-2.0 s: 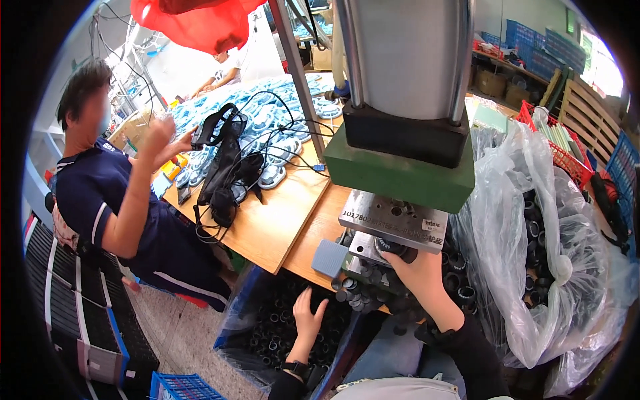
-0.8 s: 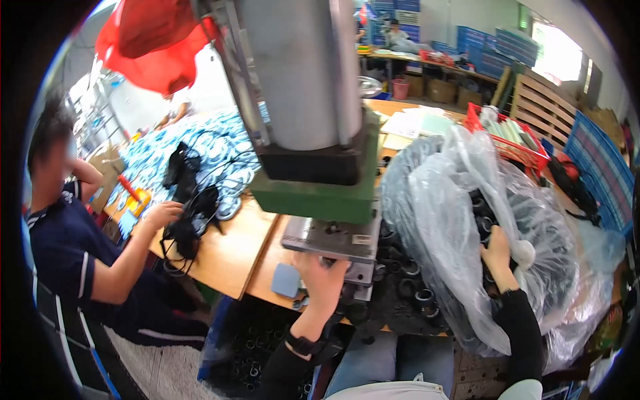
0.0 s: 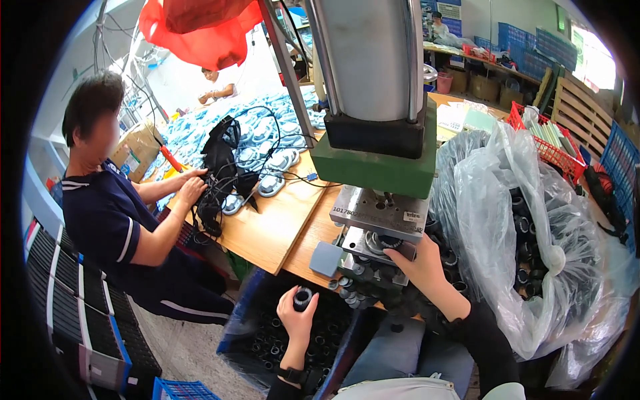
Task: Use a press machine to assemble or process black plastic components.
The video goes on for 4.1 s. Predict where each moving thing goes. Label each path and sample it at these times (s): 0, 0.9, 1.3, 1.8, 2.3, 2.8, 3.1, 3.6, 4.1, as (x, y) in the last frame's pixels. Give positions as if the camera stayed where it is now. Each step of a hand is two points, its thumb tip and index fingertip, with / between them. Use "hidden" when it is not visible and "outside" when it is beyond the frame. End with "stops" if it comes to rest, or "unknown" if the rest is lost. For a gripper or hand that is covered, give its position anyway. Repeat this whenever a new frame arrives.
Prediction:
black plastic ring: (390, 241) (379, 244) (379, 244) (379, 244) (364, 242) hidden hidden hidden hidden
black plastic ring: hidden (523, 228) (527, 230) (411, 255) (423, 256) (385, 251) (383, 247) (387, 246) (387, 239)
left hand: (318, 297)/(296, 286) (325, 262)/(326, 250) (382, 242)/(368, 228) (374, 258)/(353, 239) (376, 249)/(359, 232) (310, 304)/(294, 286) (330, 264)/(332, 249) (337, 255)/(338, 240) (401, 236)/(391, 221)
right hand: (389, 252)/(400, 228) (519, 237)/(525, 222) (523, 236)/(533, 214) (412, 264)/(421, 231) (416, 264)/(428, 238) (378, 250)/(387, 239) (374, 253)/(385, 239) (547, 254)/(547, 248) (518, 272)/(525, 256)

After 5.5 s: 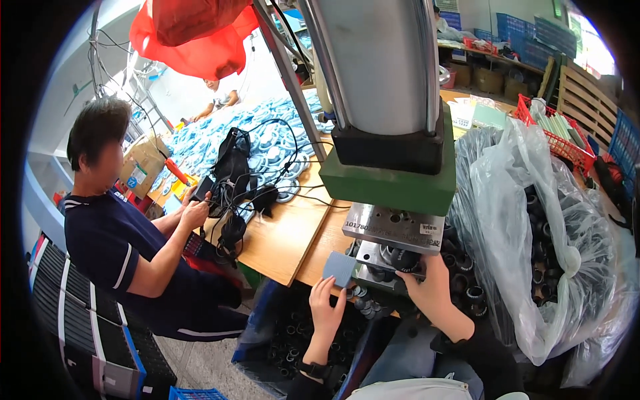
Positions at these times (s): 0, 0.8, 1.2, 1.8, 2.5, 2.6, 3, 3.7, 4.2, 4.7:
black plastic ring: (405, 260) (397, 257) (394, 254) (390, 251) hidden hidden hidden hidden hidden hidden
black plastic ring: hidden hidden hidden hidden (540, 248) (488, 260) (399, 257) (401, 259) (406, 232) (360, 277)
left hand: (342, 292)/(332, 280) (346, 280)/(349, 262) (371, 263)/(355, 240) (405, 249)/(387, 235) (333, 320)/(308, 311) (330, 314)/(313, 304) (350, 283)/(341, 270) (364, 268)/(356, 252) (419, 232)/(398, 209) (373, 270)/(354, 261)
right hand: (402, 272)/(416, 244) (421, 295)/(444, 262) (542, 258)/(548, 246) (522, 279)/(529, 266) (532, 260)/(541, 236) (484, 277)/(496, 243) (393, 262)/(403, 241) (372, 253)/(380, 206) (427, 224)/(432, 192) (524, 263)/(532, 237)

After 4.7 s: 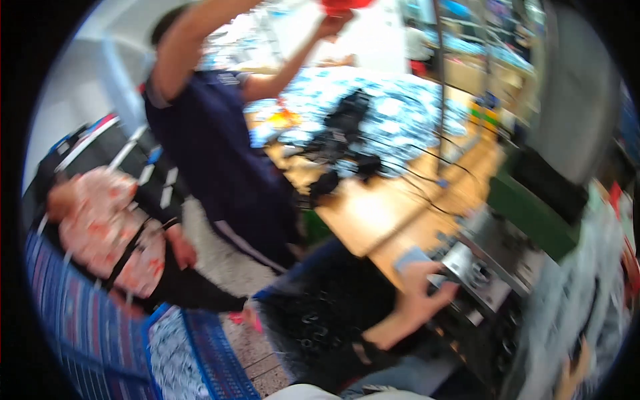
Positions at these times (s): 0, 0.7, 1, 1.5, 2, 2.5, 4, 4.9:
black plastic ring: hidden (478, 290) (477, 291) (460, 280) (432, 266) (453, 266) hidden hidden
black plastic ring: hidden hidden hidden hidden hidden (569, 352) (477, 280) (476, 283)
left hand: (447, 285)/(436, 268) (379, 301)/(371, 289) (383, 289)/(382, 280) (401, 278)/(404, 265) (404, 268)/(409, 260) (463, 267)/(458, 241) (422, 276)/(426, 261) (417, 278)/(424, 265)
right hand: (554, 345)/(572, 325) (480, 297)/(502, 284) (478, 289)/(500, 278) (465, 285)/(486, 275) (558, 349)/(567, 340) (554, 359)/(573, 347) (465, 285)/(488, 273) (464, 296)/(489, 285)

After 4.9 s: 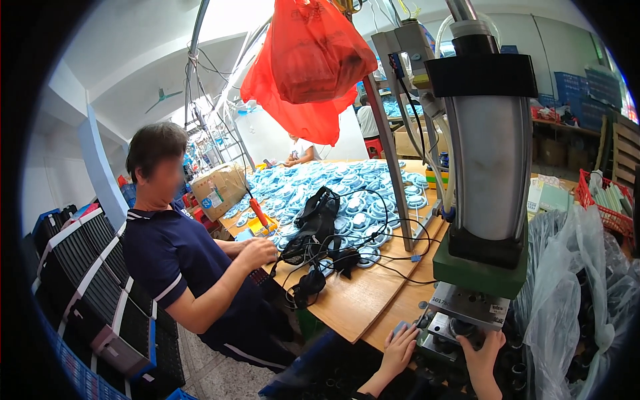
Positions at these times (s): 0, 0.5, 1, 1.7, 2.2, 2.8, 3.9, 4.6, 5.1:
left hand: (414, 342)/(417, 329) (413, 343)/(417, 329) (416, 343)/(418, 330) (417, 342)/(418, 329) (415, 342)/(417, 330) (471, 327)/(454, 309) (369, 383)/(348, 372) (412, 346)/(411, 335) (408, 343)/(409, 332)

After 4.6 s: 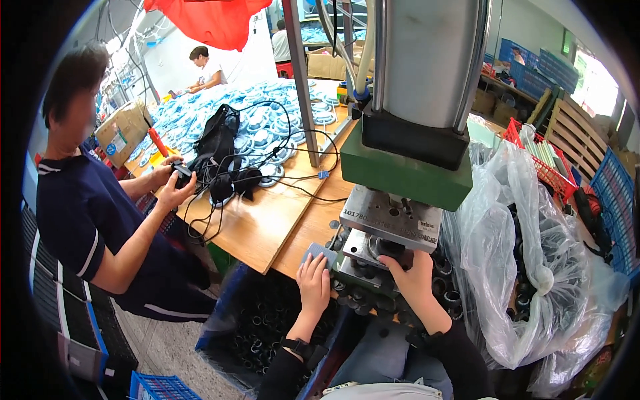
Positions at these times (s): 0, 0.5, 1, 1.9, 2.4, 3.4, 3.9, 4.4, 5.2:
black plastic ring: (388, 248) (378, 250) (361, 259) (331, 274) hidden hidden hidden hidden hidden
black plastic ring: hidden hidden hidden (497, 282) (428, 281) (347, 257) (349, 246) (370, 244) hidden
black plastic ring: hidden hidden hidden hidden hidden hidden (514, 268) (508, 269) (382, 247)
left hand: (328, 272)/(325, 259) (323, 269)/(322, 255) (311, 263)/(312, 250) (344, 273)/(324, 259) (304, 313)/(286, 300) (309, 263)/(306, 249) (373, 242)/(357, 223) (389, 246)/(368, 232) (319, 273)/(313, 256)
right hand: (381, 260)/(397, 239) (365, 255)/(383, 238) (520, 280)/(523, 273) (493, 287)/(502, 272) (429, 298)/(445, 262) (505, 284)/(508, 277) (513, 276)/(521, 264) (498, 286)/(511, 251) (373, 257)/(387, 236)

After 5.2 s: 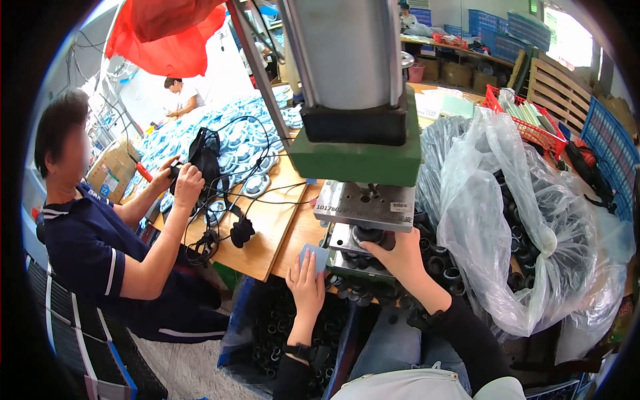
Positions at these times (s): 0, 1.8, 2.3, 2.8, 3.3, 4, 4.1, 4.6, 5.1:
black plastic ring: hidden (377, 237) (368, 239) (368, 239) (362, 237) (301, 322) hidden hidden hidden
black plastic ring: hidden hidden hidden hidden (518, 237) (373, 238) (368, 239) (343, 244) (349, 242)
left hand: (319, 273)/(310, 257) (310, 317)/(283, 305) (321, 270)/(321, 255) (344, 254)/(322, 229) (370, 229)/(357, 220) (309, 319)/(285, 313) (304, 313)/(282, 304) (320, 270)/(319, 254) (364, 239)/(342, 221)
right hand: (364, 248)/(375, 225) (370, 244)/(379, 221) (368, 275)/(393, 227) (498, 240)/(500, 220) (517, 245)/(519, 218) (365, 243)/(374, 225) (361, 244)/(372, 226) (426, 284)/(440, 245) (497, 242)/(508, 228)

